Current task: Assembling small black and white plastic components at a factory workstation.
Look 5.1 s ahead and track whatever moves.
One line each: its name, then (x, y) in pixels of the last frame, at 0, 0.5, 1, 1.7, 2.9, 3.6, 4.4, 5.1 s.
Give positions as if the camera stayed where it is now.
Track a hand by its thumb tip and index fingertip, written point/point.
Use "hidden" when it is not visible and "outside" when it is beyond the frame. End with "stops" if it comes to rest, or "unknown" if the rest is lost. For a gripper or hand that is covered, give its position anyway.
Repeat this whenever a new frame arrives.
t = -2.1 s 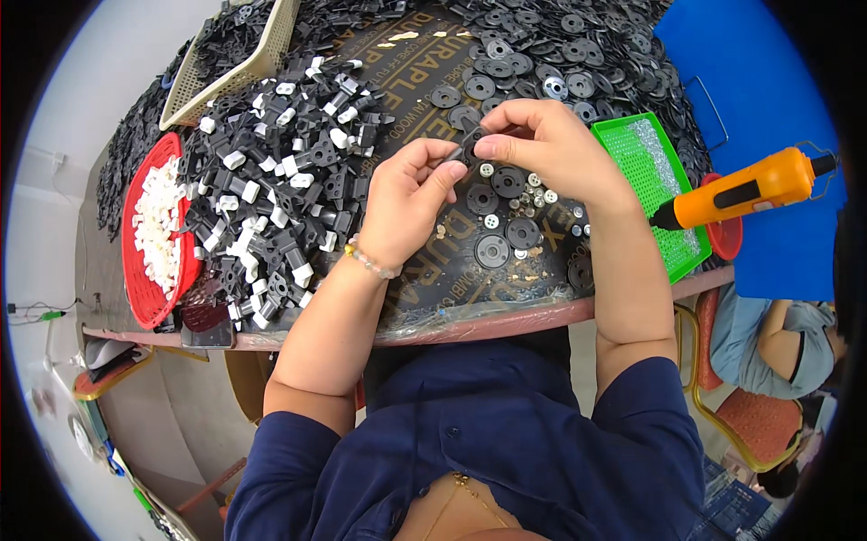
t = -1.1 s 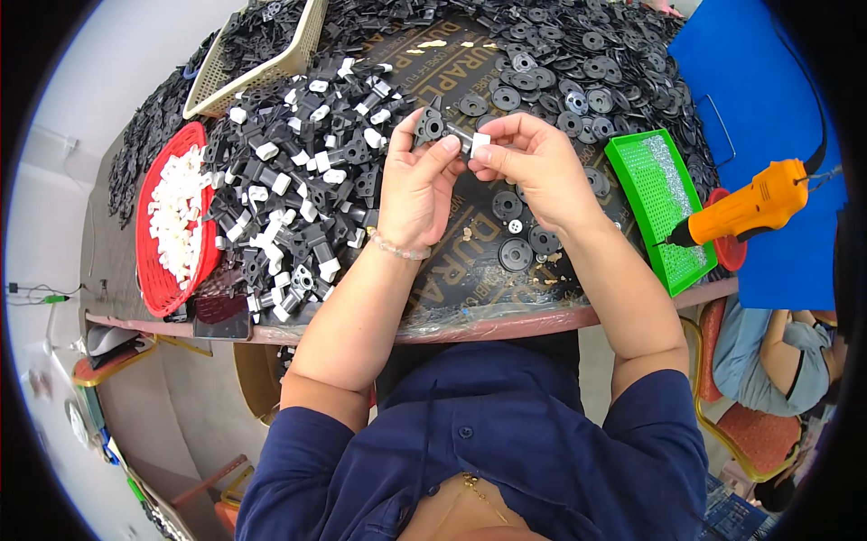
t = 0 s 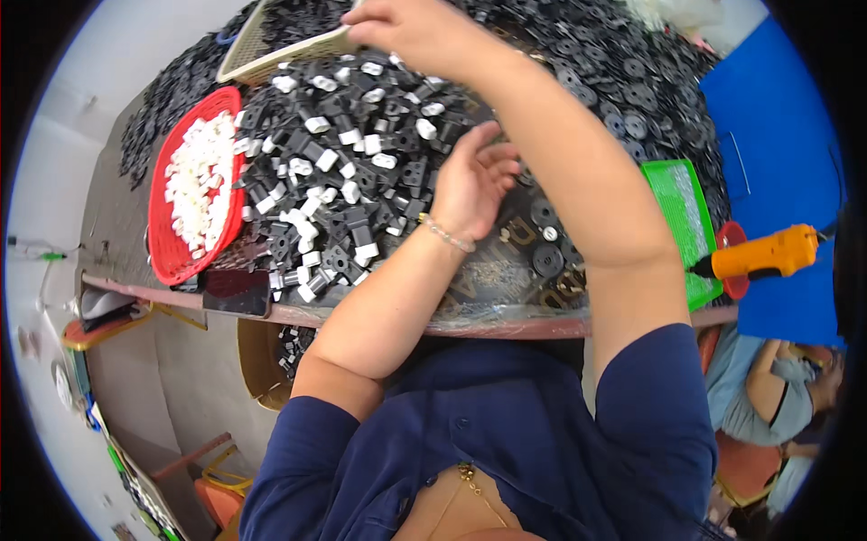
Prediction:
bunch of small white caps: (576, 213) (576, 213) (599, 215) (538, 248) (221, 89) hidden hidden hidden
left hand: (476, 131)/(499, 129) (540, 187)/(550, 178) (547, 223)/(560, 221) (516, 198)/(538, 206) (230, 78)/(270, 58) (553, 143)/(547, 113) (544, 174)/(544, 153) (535, 176)/(532, 151)
right hand: (355, 45)/(359, 24) (629, 233)/(628, 213) (593, 211)/(587, 200) (549, 235)/(548, 209) (528, 161)/(523, 149) (583, 114)/(579, 107) (600, 133)/(595, 112) (597, 146)/(596, 125)

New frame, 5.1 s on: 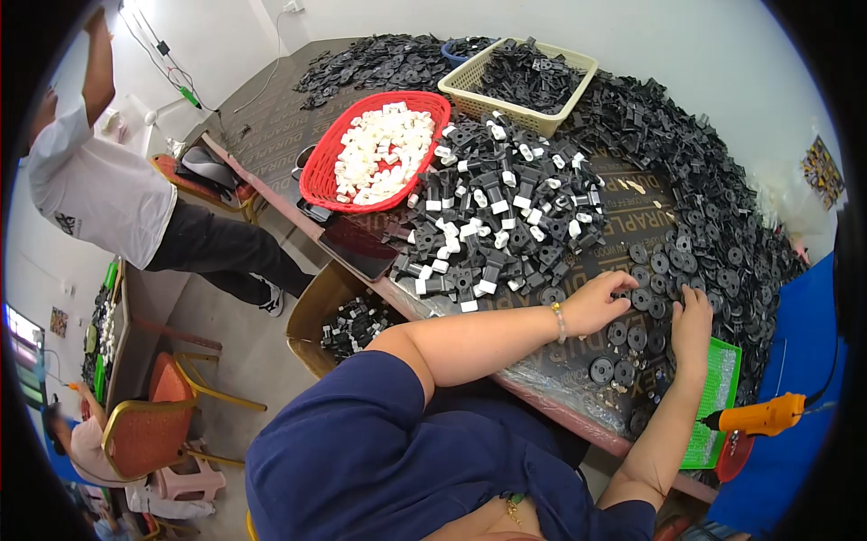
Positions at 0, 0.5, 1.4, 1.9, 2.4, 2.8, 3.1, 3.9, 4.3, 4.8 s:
left hand: (626, 305)/(633, 286) (626, 305)/(632, 287) (618, 310)/(627, 289) (623, 311)/(637, 290) (523, 356)/(537, 343) (511, 362)/(523, 354) (513, 362)/(525, 353) (513, 359)/(527, 347) stops
right hand: (679, 306)/(686, 290) (669, 310)/(676, 295) (664, 315)/(669, 289) (662, 311)/(675, 291) (659, 255)/(668, 236) (583, 134)/(584, 120) (571, 140)/(573, 126) (592, 166)/(596, 161) (628, 189)/(628, 181) (593, 167)/(584, 158)

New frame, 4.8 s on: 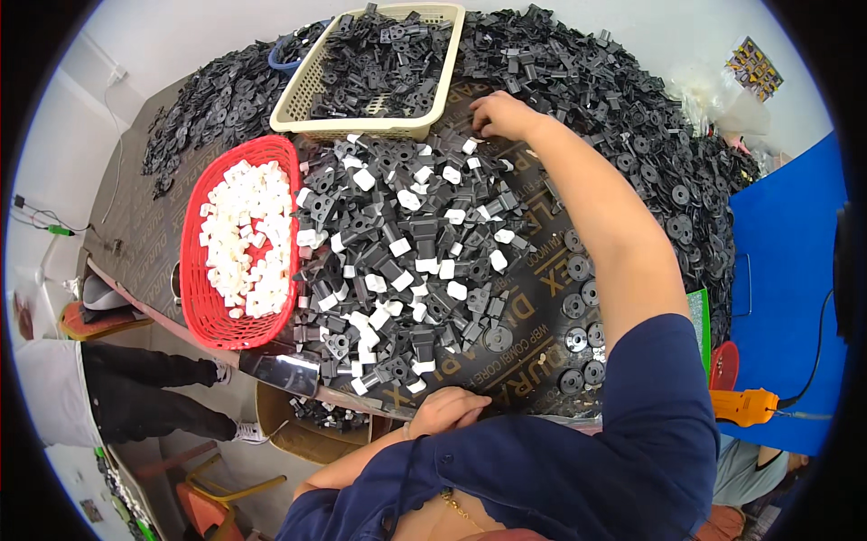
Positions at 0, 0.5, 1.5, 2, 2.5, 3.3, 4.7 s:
black plastic bracket: hidden hidden hidden hidden (571, 318) (544, 299) (543, 311)
left hand: (479, 406)/(486, 398) (479, 405)/(487, 400) (479, 405)/(489, 397) (550, 396)/(565, 373) (565, 329)/(556, 290) (530, 308)/(545, 293) (540, 312)/(548, 290)
right hand: (489, 135)/(476, 128) (472, 149)/(453, 125) (525, 153)/(518, 129) (583, 208)/(584, 187) (583, 326)/(580, 295) (633, 276)/(636, 261) (651, 274)/(658, 256)

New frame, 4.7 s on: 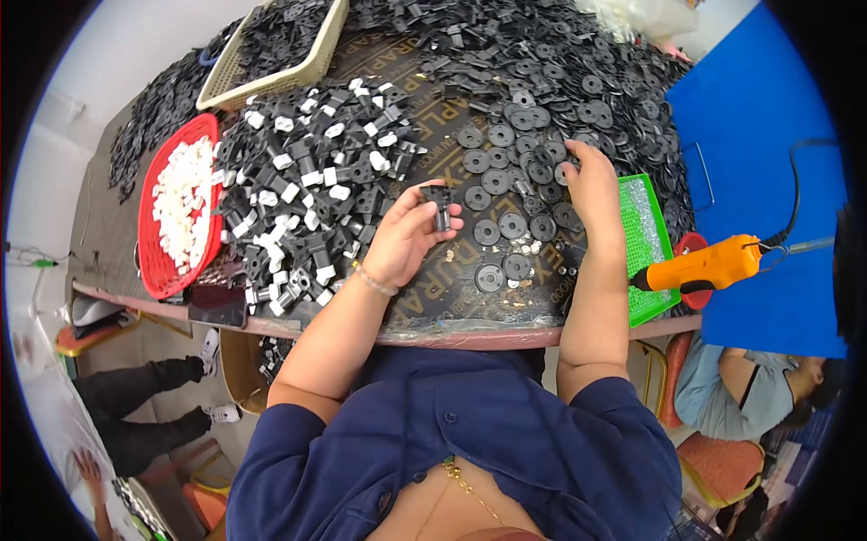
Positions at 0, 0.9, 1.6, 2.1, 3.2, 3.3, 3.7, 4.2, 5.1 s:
black plastic bracket: (439, 206) (430, 205) (439, 213) (445, 216) (453, 218) (454, 218) (450, 216) (449, 214) (437, 206)
left hand: (433, 205)/(442, 185) (418, 198)/(432, 184) (427, 204)/(446, 196) (434, 209)/(451, 197) (448, 223)/(458, 199) (450, 223)/(459, 198) (447, 221)/(454, 193) (445, 218)/(452, 190) (428, 209)/(437, 186)
right hand: (569, 161)/(572, 141) (452, 102)/(451, 92) (429, 77)/(424, 43) (505, 41)/(504, 22) (448, 77)/(430, 59) (454, 93)/(423, 84) (522, 56)/(516, 31) (520, 132)/(520, 111) (526, 148)/(529, 129)

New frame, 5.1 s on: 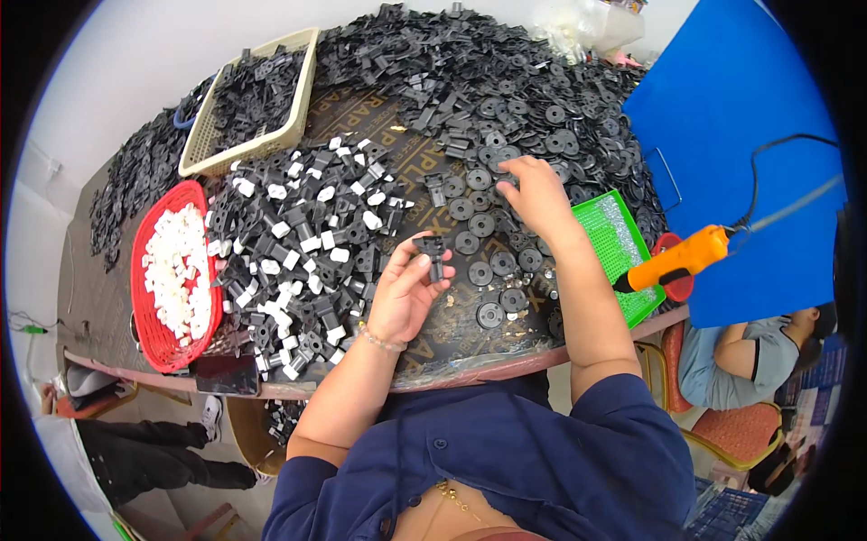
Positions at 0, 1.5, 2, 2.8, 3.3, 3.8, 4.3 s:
black plastic bracket: (432, 256) (401, 366) (409, 350) (410, 350) (414, 352) (444, 233) (441, 219)
black plastic cover plate with holes: hidden hidden hidden (270, 137) (479, 138) (516, 180) (464, 207)
left hand: (425, 260)/(429, 237) (417, 373)/(415, 341) (417, 370)/(414, 330) (416, 372)/(415, 331) (413, 363)/(411, 330) (439, 238)/(439, 206) (439, 226)/(437, 202)
right hand: (504, 187)/(504, 168) (357, 138)/(350, 110) (295, 145)/(266, 122) (280, 133)/(273, 130) (465, 154)/(464, 142) (517, 184)/(512, 159) (475, 227)/(466, 202)

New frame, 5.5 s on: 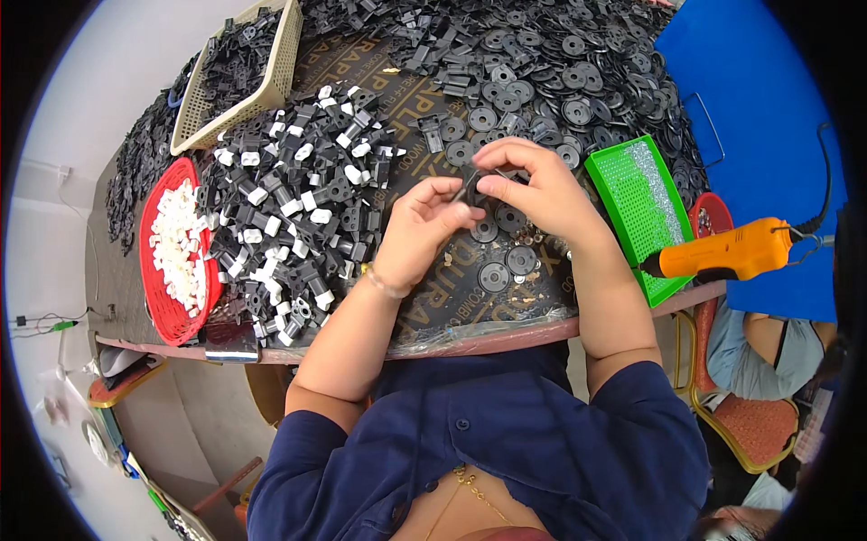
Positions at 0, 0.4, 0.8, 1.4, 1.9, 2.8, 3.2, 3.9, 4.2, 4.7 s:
black plastic bracket: (471, 191) (466, 187) (426, 168) (423, 179) (430, 181) (446, 184) (449, 187) stops
black plastic cover plate with holes: (475, 189) (469, 184) (425, 165) (422, 176) (427, 178) (445, 181) stops
left hand: (463, 206)/(464, 182) (459, 205)/(459, 189) (434, 185)/(428, 181) (434, 187)/(430, 177) (441, 197)/(421, 160) (442, 189)/(436, 162) stops
right hand: (483, 189)/(479, 170) (481, 183)/(481, 175) (506, 235)/(494, 206) (503, 203)/(502, 183) (525, 202)/(522, 171) (555, 261)/(558, 247) (564, 219)/(567, 209) (544, 239)/(546, 234) (548, 240)/(551, 235) (570, 181)/(576, 166)

